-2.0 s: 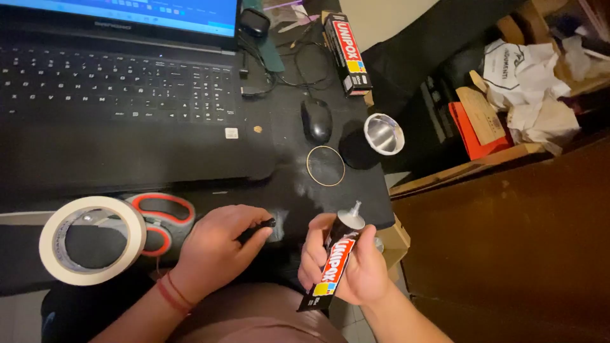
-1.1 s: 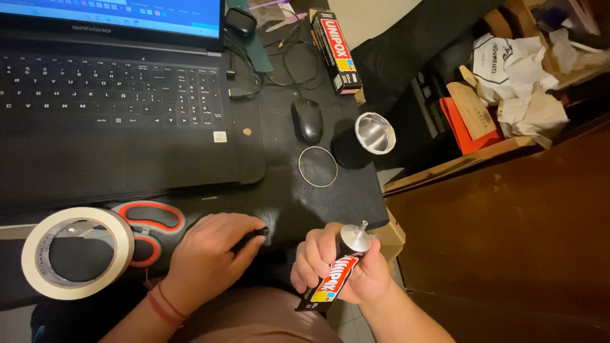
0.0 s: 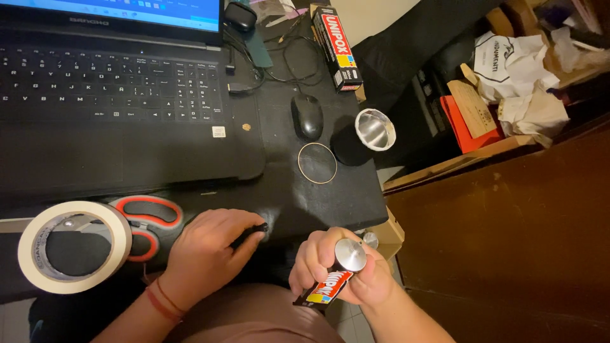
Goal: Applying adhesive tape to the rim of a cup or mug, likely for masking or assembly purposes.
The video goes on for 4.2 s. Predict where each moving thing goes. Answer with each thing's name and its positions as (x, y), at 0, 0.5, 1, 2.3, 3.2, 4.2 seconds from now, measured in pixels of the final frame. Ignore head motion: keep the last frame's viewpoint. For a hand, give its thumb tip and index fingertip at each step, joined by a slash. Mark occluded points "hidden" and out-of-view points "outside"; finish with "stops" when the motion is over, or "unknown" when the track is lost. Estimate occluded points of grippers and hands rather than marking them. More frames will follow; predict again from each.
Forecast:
Unipox glue tube: (334, 277) (338, 282) (327, 277) (308, 266) (287, 266) (290, 301)
small black tube cap: (251, 232) (251, 232) (257, 245) (287, 273) (267, 267) (268, 300)
left hand: (259, 233)/(259, 224) (259, 234)/(258, 224) (267, 252)/(270, 235) (285, 282)/(287, 265) (265, 271)/(237, 290) (261, 296)/(242, 305)
right hand: (368, 264)/(326, 267) (374, 271)/(331, 272) (358, 266)/(308, 283) (295, 292)/(293, 242) (275, 290)/(277, 241) (290, 319)/(298, 324)

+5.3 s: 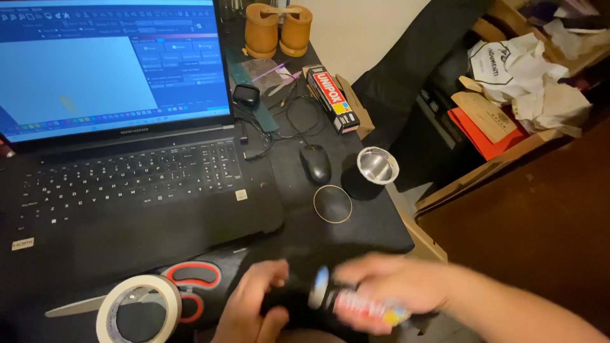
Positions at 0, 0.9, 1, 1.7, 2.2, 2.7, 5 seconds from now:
Unipox glue tube: (360, 305) (333, 93) (334, 96) (338, 104) stops
black cup with steel interior: (372, 173) (372, 173) (372, 173) (372, 173) (362, 181) (373, 202) (265, 279)
left hand: (278, 312)/(284, 266) (301, 303)/(271, 315) (300, 308)/(271, 323) (296, 284)/(276, 298) (304, 289)/(280, 304) (303, 292)/(277, 308) outside
right hand: (353, 298)/(350, 316) (323, 91)/(332, 84) (323, 91)/(334, 85) (368, 180)/(365, 143) (364, 169)/(356, 164) (382, 185)/(371, 183) unknown

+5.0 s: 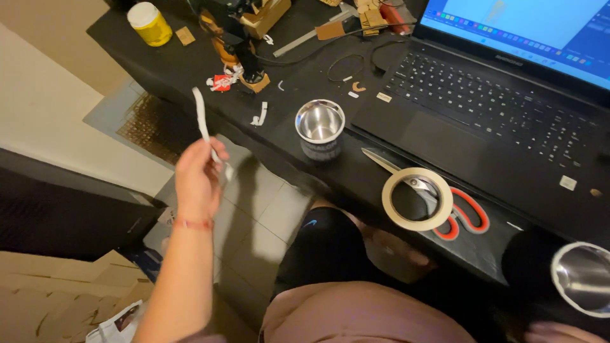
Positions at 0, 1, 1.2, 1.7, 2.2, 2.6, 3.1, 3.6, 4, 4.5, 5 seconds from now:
black cup with steel interior: (567, 272) (585, 275) (583, 292) outside outside outside outside outside outside outside outside
strip of white masking tape: (207, 133) outside outside outside outside outside outside outside outside outside outside
left hand: (212, 147)/(220, 150) (594, 317)/(569, 228) (580, 325)/(584, 257) (468, 329)/(523, 334) (462, 322)/(483, 294) (427, 294)/(419, 313) (430, 310)/(447, 330) outside/(435, 337) outside/(437, 338) (465, 336)/(432, 336) outside

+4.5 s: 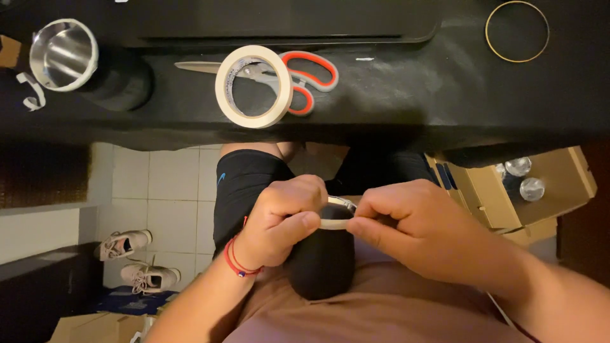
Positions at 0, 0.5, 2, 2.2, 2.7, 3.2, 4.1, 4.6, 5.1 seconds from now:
black cup with steel interior: (322, 248) (318, 250) (313, 248) (313, 250) (319, 239) (322, 231) (321, 229) (326, 236) (324, 250)
strip of white masking tape: (334, 224) (330, 238) (324, 253) (323, 261) (331, 243) (340, 231) (336, 231) (338, 239) (339, 248)
left hand: (318, 212)/(299, 229) (305, 229)/(297, 240) (284, 222)/(338, 201) (283, 226)/(339, 203) (284, 210)/(318, 180) (307, 223)/(335, 186) (323, 223)/(321, 156) (308, 227)/(340, 179) (291, 221)/(354, 195)
right hand: (350, 225)/(366, 239) (352, 235)/(388, 250) (361, 246)/(356, 205) (354, 252)/(350, 219) (357, 239)/(353, 235) (382, 235)/(366, 198) (352, 233)/(346, 219) (375, 226)/(368, 185) (386, 235)/(375, 208)

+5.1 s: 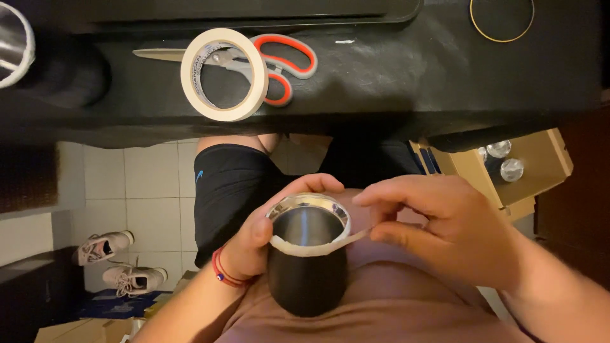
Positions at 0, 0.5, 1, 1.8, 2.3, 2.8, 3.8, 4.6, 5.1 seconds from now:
black cup with steel interior: (307, 252) (314, 276) (319, 269) (313, 272) (316, 282) (305, 270) (326, 287) (330, 294) (343, 288)
strip of white masking tape: (324, 249) (330, 306) (332, 303) (321, 289) (324, 311) (302, 262) (319, 237) (330, 270) (334, 260)
left hand: (267, 226)/(338, 189) (267, 279)/(350, 206) (269, 270)/(341, 198) (259, 266)/(341, 212) (274, 272)/(358, 192) (256, 230)/(337, 155) (306, 249)/(317, 241) (295, 295)/(311, 266) (324, 277)/(307, 277)
right hand: (373, 230)/(360, 202) (359, 246)/(352, 211) (363, 267)/(363, 233) (355, 234)/(370, 230) (357, 261)/(343, 225) (367, 233)/(361, 212) (336, 247)/(326, 233) (380, 269)/(359, 254) (354, 261)/(346, 252)

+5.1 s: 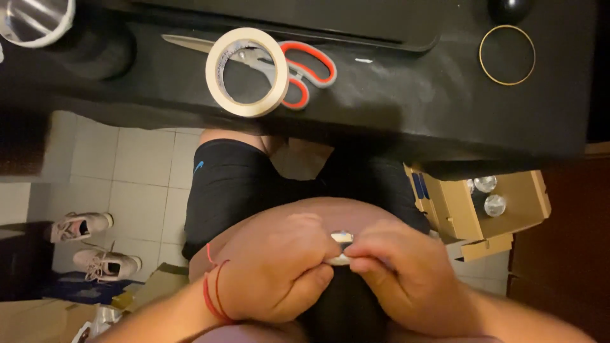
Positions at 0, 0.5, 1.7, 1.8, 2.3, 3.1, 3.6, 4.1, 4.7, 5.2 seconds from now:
black cup with steel interior: (345, 288) (361, 293) (376, 296) (379, 299) (378, 285) (360, 285) (388, 267) (371, 271) (371, 279) (388, 265)
strip of white masking tape: (339, 260) (365, 281) (379, 286) (382, 289) (384, 270) (362, 273) (395, 259) (378, 250) (375, 264) (385, 249)
left hand: (330, 274)/(312, 273) (340, 288)/(331, 284) (376, 298)/(373, 287) (380, 301)/(373, 291) (361, 293)/(340, 274) (335, 283)/(347, 274) (374, 276)/(344, 262) (361, 261)/(360, 251) (375, 276)/(342, 269) (367, 259)/(361, 257)
right hand: (359, 263)/(349, 255) (396, 273)/(381, 281) (387, 284)/(403, 294) (400, 285)/(407, 289) (426, 260)/(382, 234) (422, 274)/(378, 284) (450, 236)/(400, 240) (419, 240)/(392, 259) (381, 268)/(397, 263) (441, 248)/(391, 242)

